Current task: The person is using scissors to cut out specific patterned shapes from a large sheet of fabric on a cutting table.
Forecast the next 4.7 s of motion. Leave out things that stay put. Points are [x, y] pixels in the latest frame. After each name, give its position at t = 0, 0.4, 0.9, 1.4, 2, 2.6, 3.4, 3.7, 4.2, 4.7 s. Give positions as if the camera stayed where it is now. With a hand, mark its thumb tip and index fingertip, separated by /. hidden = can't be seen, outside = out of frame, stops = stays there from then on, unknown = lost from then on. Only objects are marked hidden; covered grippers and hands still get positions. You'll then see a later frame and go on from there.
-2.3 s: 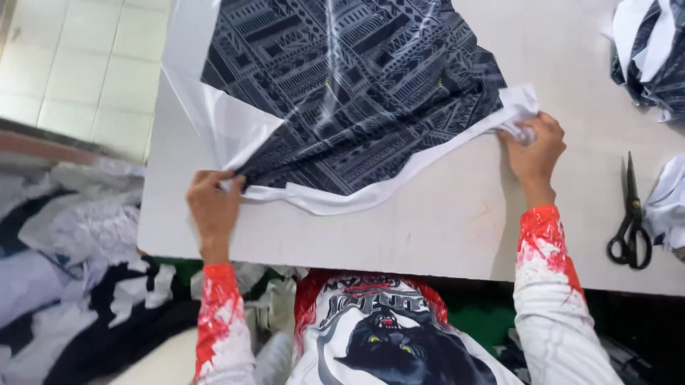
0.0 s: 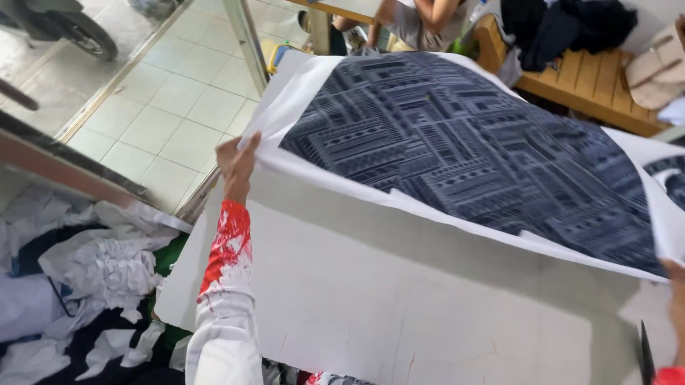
dark patterned fabric sheet with white border: [460, 160] [441, 174] [422, 197] [426, 209] [352, 248] stops
black tailor scissors: [646, 355] [646, 355] [646, 355] [646, 355] outside outside [160, 292] [148, 259] [139, 247] [131, 234]
left hand: [261, 130]/[249, 153] [254, 180]/[240, 189] [222, 222]/[206, 227] [206, 259]/[193, 266] [166, 256]/[174, 254] [174, 221]/[174, 222] [216, 267]/[214, 202] [213, 270]/[210, 202] [215, 274]/[210, 203] [212, 278]/[208, 201]
right hand: [654, 259]/[665, 289] [591, 287]/[612, 288] [539, 336]/[590, 333] [574, 376]/outside outside outside outside/[218, 365] [176, 351]/[208, 329] [171, 343]/[210, 321] [175, 332]/[212, 311]

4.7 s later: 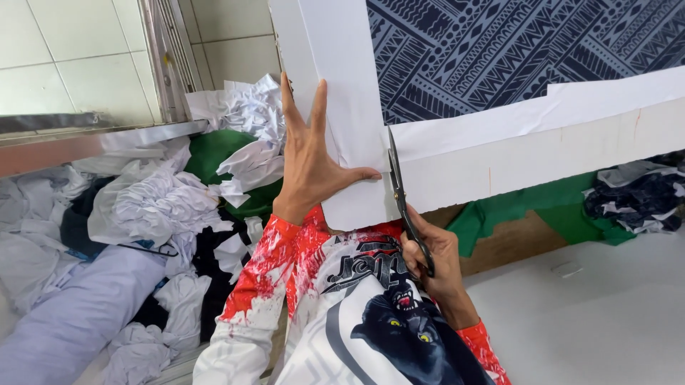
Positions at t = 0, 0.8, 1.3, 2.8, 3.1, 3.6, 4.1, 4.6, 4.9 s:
black tailor scissors: [405, 209] [388, 178] [380, 150] [346, 11] outside outside outside outside outside
right hand: [405, 246]/[407, 204] [403, 215]/[403, 179] [398, 195]/[399, 161] [392, 106]/[390, 80] [396, 85]/[385, 67] [396, 51]/[382, 53] [386, 26]/[378, 10] outside outside

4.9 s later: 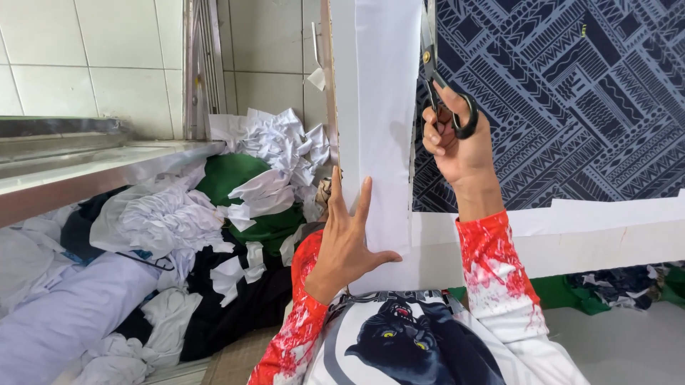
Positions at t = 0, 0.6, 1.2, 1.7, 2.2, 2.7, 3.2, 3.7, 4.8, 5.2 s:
black tailor scissors: [433, 70] [430, 49] [434, 23] [442, 2] outside outside outside outside outside outside
right hand: [448, 92]/[431, 79] [435, 64]/[431, 55] [443, 27]/[438, 33] outside/[437, 2] outside outside outside outside unknown

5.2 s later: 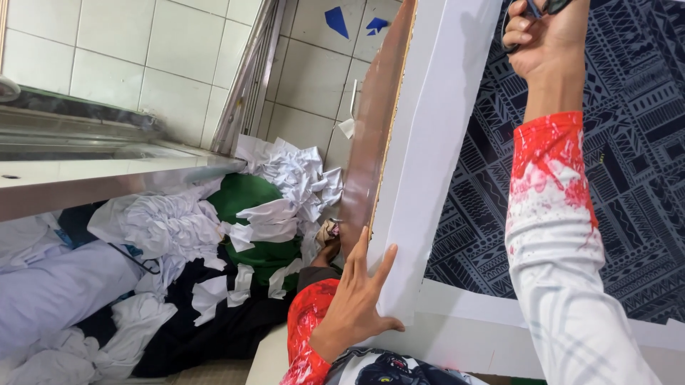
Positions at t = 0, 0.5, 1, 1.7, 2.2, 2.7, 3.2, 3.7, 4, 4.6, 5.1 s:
dark patterned fabric sheet with white border: [599, 160] [599, 160] [599, 160] [599, 160] [610, 230] [615, 230] [610, 194] [601, 192] [536, 206] [515, 241] [483, 254]
black tailor scissors: [527, 13] [522, 7] [485, 62] [672, 367] outside outside outside outside [637, 357] outside outside
white fabric strip: [435, 160] [440, 161] [368, 177] hidden hidden hidden hidden hidden hidden hidden hidden
left hand: [404, 332]/[396, 245] [400, 338]/[394, 253] [273, 287]/[268, 280] [414, 273]/[414, 252] [454, 303]/[452, 277] [447, 318]/[447, 298] [424, 321]/[437, 311] [611, 279]/[608, 242] [521, 311]/[527, 273] [539, 335]/[522, 307] [684, 322]/outside
right hand: outside/[545, 8] outside [494, 41]/[472, 48] [640, 355]/[652, 358] outside outside outside [664, 344]/outside outside/[638, 361] outside outside

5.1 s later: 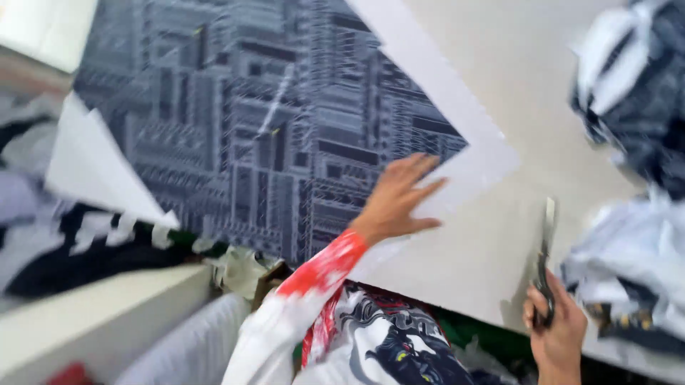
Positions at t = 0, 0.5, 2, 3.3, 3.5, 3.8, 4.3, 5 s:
dark patterned fabric sheet with white border: [262, 134] [491, 150] [477, 179] [469, 181] [469, 180] [468, 178] [470, 176] [474, 167]
black tailor scissors: [544, 267] outside [434, 324] [435, 268] [435, 261] [442, 251] [447, 233] [452, 210]
left hand: [443, 226]/[448, 179] outside [410, 256]/[414, 231] [409, 251]/[415, 237] [409, 251]/[415, 237] [407, 249]/[415, 236] [409, 247]/[414, 235] [407, 239]/[414, 233]
right hand: [554, 289]/[546, 276] outside [440, 360]/[433, 326] [424, 298]/[436, 277] [425, 286]/[438, 266] [433, 276]/[444, 257] [440, 258]/[449, 240] [442, 237]/[452, 220]

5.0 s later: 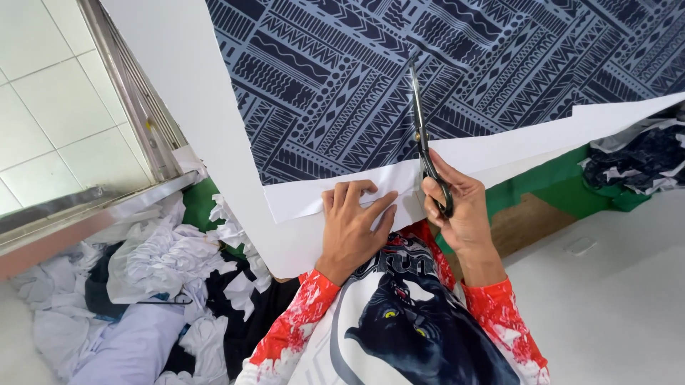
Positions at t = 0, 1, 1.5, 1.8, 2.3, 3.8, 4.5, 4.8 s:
dark patterned fabric sheet with white border: [428, 80] [427, 72] [424, 67] [426, 64] [423, 59] [415, 49] stops
black tailor scissors: [424, 144] [425, 103] [422, 84] [420, 75] [414, 55] outside outside outside
right hand: [426, 182]/[429, 154] [431, 133]/[429, 109] [426, 113]/[423, 90] [421, 108]/[421, 84] [417, 85]/[417, 63] outside outside outside

